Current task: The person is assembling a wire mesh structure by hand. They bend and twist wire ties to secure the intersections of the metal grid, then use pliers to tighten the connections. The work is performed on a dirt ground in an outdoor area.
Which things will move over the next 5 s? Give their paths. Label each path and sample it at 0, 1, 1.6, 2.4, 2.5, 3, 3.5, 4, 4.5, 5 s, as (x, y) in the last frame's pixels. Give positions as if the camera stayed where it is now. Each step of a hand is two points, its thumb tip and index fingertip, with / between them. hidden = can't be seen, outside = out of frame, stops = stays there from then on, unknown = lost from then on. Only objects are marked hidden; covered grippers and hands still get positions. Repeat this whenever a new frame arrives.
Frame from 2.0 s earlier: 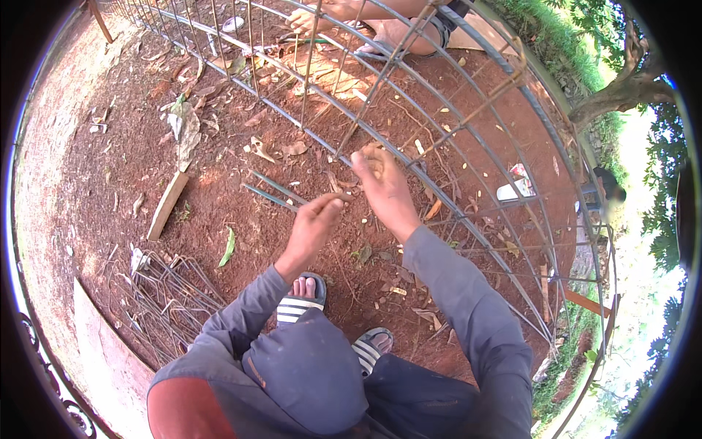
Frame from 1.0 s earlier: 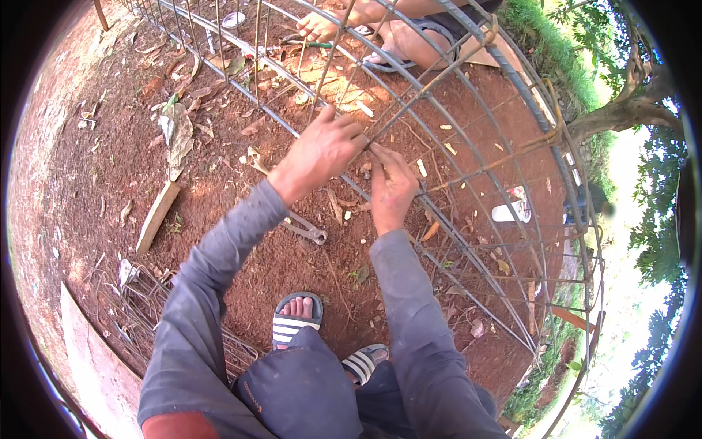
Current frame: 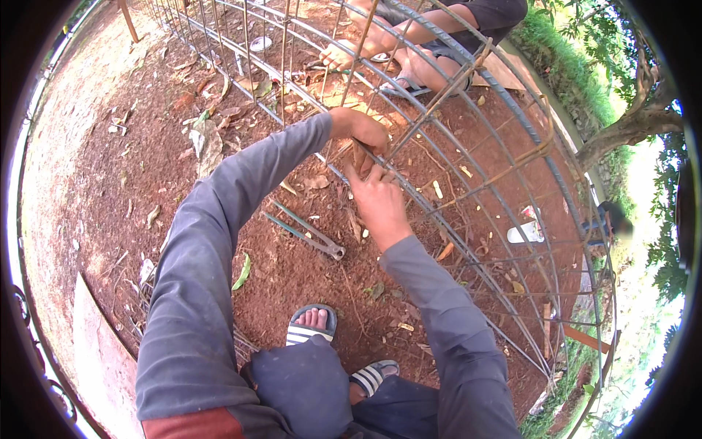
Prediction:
green-handled pliers: (306, 232) (306, 232) (306, 232) (331, 252) (348, 248) (359, 222) (359, 217) (361, 207) (358, 210) (357, 202)
thin wire tie: (378, 160) (380, 169) (372, 177) hidden hidden hidden hidden hidden hidden hidden
left hand: (378, 153)/(373, 159) (369, 171)/(370, 179) (375, 176)/(355, 175) (306, 257)/(315, 256) (314, 256)/(331, 249) (312, 217)/(350, 216) (318, 214)/(338, 209) (332, 233)/(317, 208) (323, 256)/(325, 252) (327, 250)/(312, 235)
right hand: (373, 183)/(360, 159) (394, 174)/(399, 172) (355, 191)/(348, 184) (346, 241)/(338, 242) (351, 235)/(338, 240) (364, 211)/(350, 216) (365, 204)/(348, 210) (348, 176)/(332, 188) (358, 197)/(335, 190) (322, 201)/(326, 210)

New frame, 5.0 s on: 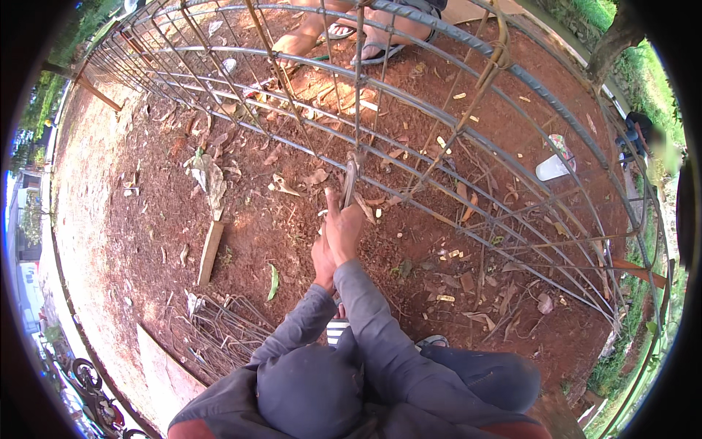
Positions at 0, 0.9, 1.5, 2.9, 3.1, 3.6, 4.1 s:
green-handled pliers: (348, 190) (354, 210) (352, 202) (339, 206) (327, 225) (392, 275) (400, 245)
left hand: (346, 240)/(330, 229) (336, 258)/(354, 269) (348, 255)/(340, 242) (342, 263)/(315, 254) (330, 272)/(303, 274) (324, 314)/(368, 290) (349, 293)/(398, 257)
right hand: (324, 196)/(333, 202) (358, 188)/(355, 208) (337, 191)/(335, 192) (338, 196)/(318, 183) (325, 205)/(317, 198) (401, 275)/(391, 251) (409, 235)/(393, 213)

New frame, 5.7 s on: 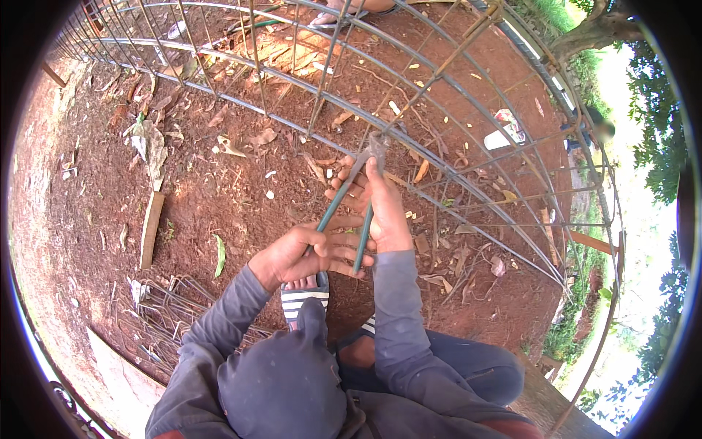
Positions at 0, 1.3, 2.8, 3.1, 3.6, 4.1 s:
green-handled pliers: (354, 198) (359, 189) (344, 188) (346, 190) (331, 181) (340, 184)
left hand: (326, 252)/(365, 224) (340, 241)/(342, 236) (334, 233)/(325, 237) (329, 245)/(312, 231) (316, 223)/(289, 215) (317, 240)/(307, 242)
right hand: (374, 160)/(349, 163) (377, 180)/(355, 187) (336, 186)/(336, 174) (340, 170)/(340, 186) (339, 169)/(321, 165) (335, 172)/(319, 158)

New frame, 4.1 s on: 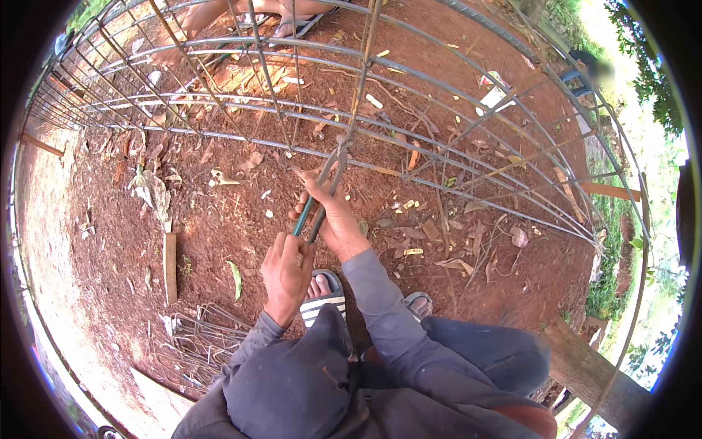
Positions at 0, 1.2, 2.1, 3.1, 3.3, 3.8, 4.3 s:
green-handled pliers: (324, 191) (333, 202) (335, 205) (334, 196) (326, 187) (320, 212) (373, 244)
left hand: (314, 249)/(303, 253) (343, 222)/(341, 240) (319, 258)/(339, 236) (336, 229)/(343, 237) (329, 230)/(320, 240) (319, 256)/(319, 245) (322, 305)/(378, 265)
right hand: (314, 182)/(301, 170) (337, 176)/(319, 183) (342, 178)/(313, 181) (333, 172)/(313, 172) (316, 176)/(307, 178) (332, 185)/(299, 190) (377, 250)/(348, 231)

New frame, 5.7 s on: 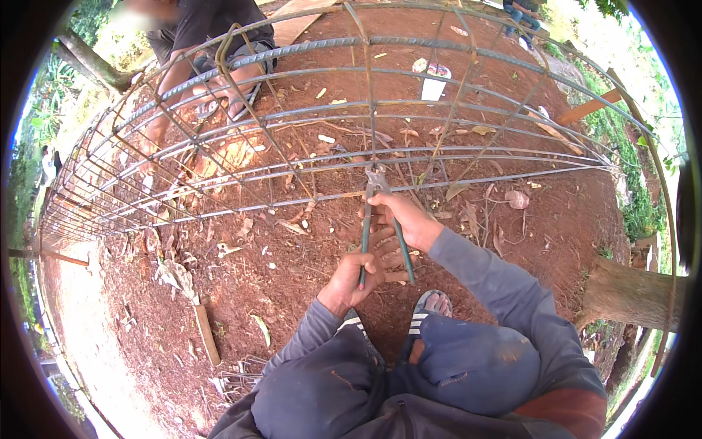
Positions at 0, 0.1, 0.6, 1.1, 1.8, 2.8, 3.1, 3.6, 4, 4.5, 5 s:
green-handled pliers: (381, 219) (381, 220) (375, 219) (372, 213) (374, 222) (377, 204) (382, 225) (368, 219) (376, 238) (422, 251) (428, 228)
left hand: (373, 269)/(393, 233) (372, 270)/(393, 233) (380, 262)/(391, 248) (387, 260)/(361, 249) (388, 261)/(375, 266) (398, 259)/(387, 250) (395, 274)/(407, 272) (381, 268)/(360, 269) (376, 261)/(401, 267) (379, 285)/(363, 266) (416, 270)/(428, 243)
right hand: (373, 201)/(367, 203) (374, 198)/(367, 200) (368, 195)/(360, 201) (354, 196)/(359, 209) (362, 205)/(356, 211) (360, 217)/(374, 219) (372, 215)/(378, 228) (356, 225)/(352, 225) (381, 233)/(349, 219) (416, 264)/(404, 238) (437, 221)/(438, 208)

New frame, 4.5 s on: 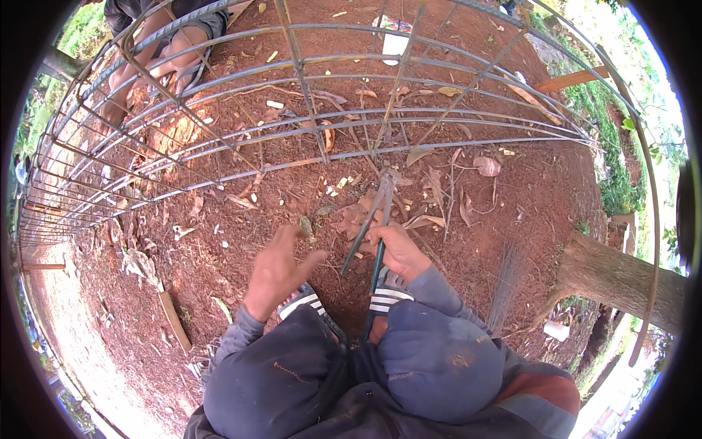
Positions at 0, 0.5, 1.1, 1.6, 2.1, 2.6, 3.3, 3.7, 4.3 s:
green-handled pliers: (375, 223) (379, 199) (388, 187) (388, 187) (367, 172) (379, 188) (375, 166) (383, 193) (381, 180)
left hand: (326, 264)/(308, 243) (366, 246)/(379, 216) (382, 231)/(394, 191) (392, 226)/(395, 188) (368, 212)/(360, 207) (392, 232)/(389, 226) (405, 223)/(398, 213) (380, 242)/(410, 235) (393, 221)/(389, 226)
right hand: (368, 239)/(356, 209) (388, 192)/(392, 176) (400, 177)/(395, 163) (394, 178)/(386, 162) (361, 167)/(360, 173) (371, 156)/(367, 173) (363, 172)/(377, 172) (383, 161)/(384, 182) (381, 180)/(370, 177)

